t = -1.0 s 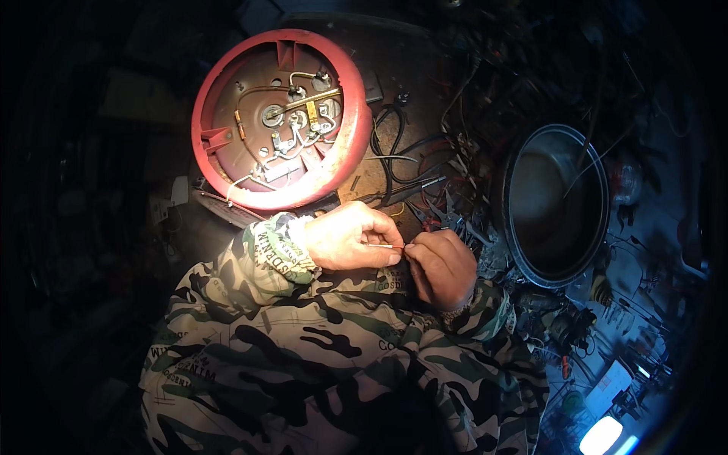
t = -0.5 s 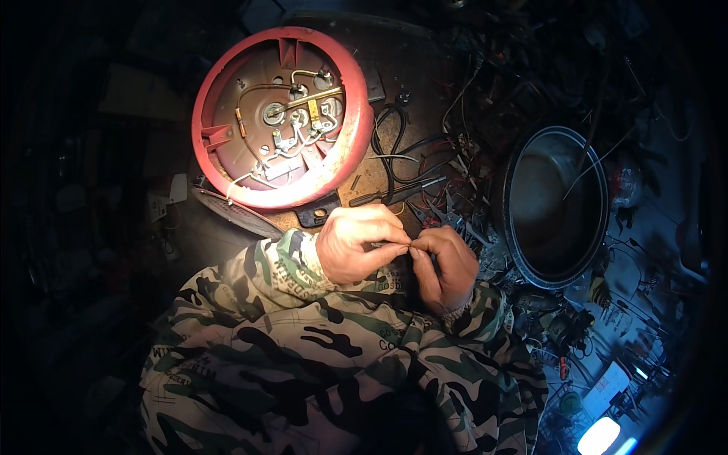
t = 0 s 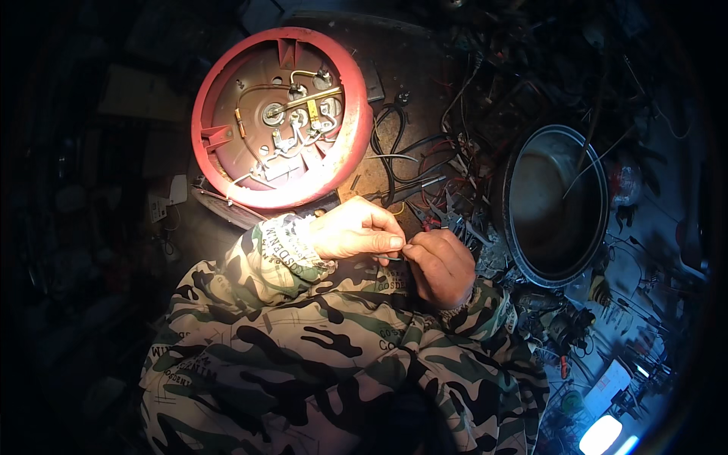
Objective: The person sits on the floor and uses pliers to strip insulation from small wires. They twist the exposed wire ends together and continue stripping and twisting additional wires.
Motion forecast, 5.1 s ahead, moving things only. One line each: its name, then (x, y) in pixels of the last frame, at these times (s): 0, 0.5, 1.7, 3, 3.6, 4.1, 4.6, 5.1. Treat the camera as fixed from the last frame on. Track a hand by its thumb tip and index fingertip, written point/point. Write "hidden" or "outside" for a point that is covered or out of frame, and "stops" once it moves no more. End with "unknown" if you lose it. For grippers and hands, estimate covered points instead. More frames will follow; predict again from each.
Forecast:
thin wires with red sleeve and ring terminal: (402, 249) (400, 243) (397, 239) (405, 251) (404, 252) (416, 243) stops
red-handled pliers: (439, 218) (439, 218) (439, 218) (422, 250) (422, 251) (446, 219) (452, 213) (452, 213)
left hand: (399, 243)/(400, 247) (400, 250)/(402, 240) (381, 237)/(385, 235) (401, 243)/(401, 240) (398, 244)/(398, 240) (406, 242)/(403, 241) stops
right hand: (411, 253)/(412, 245) (416, 245)/(415, 245) (437, 247)/(468, 219) (427, 277)/(419, 236) (424, 276)/(416, 234) (451, 225)/(467, 212) (420, 246)/(429, 238) (422, 244)/(428, 238)

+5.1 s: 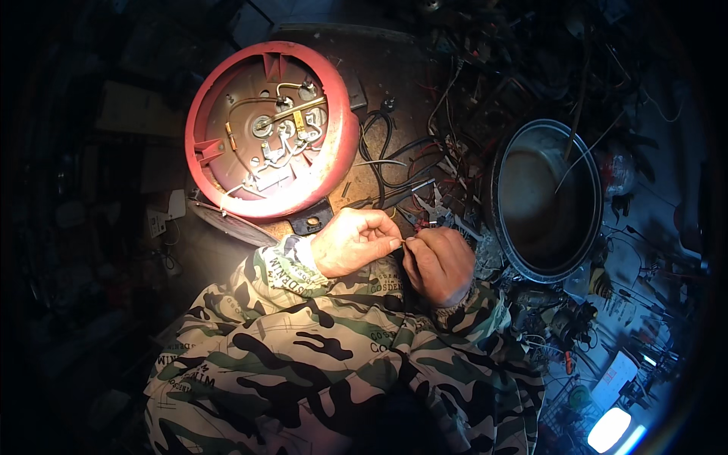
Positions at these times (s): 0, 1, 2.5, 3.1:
thin wires with red sleeve and ring terminal: (404, 241) (398, 236) (402, 204) (408, 197)
left hand: (397, 244)/(396, 243) (391, 250)/(395, 223) (389, 229)/(392, 222) (398, 219)/(407, 216)
right hand: (411, 246)/(416, 240) (423, 237)/(420, 236) (429, 232)/(435, 224) (389, 232)/(393, 224)

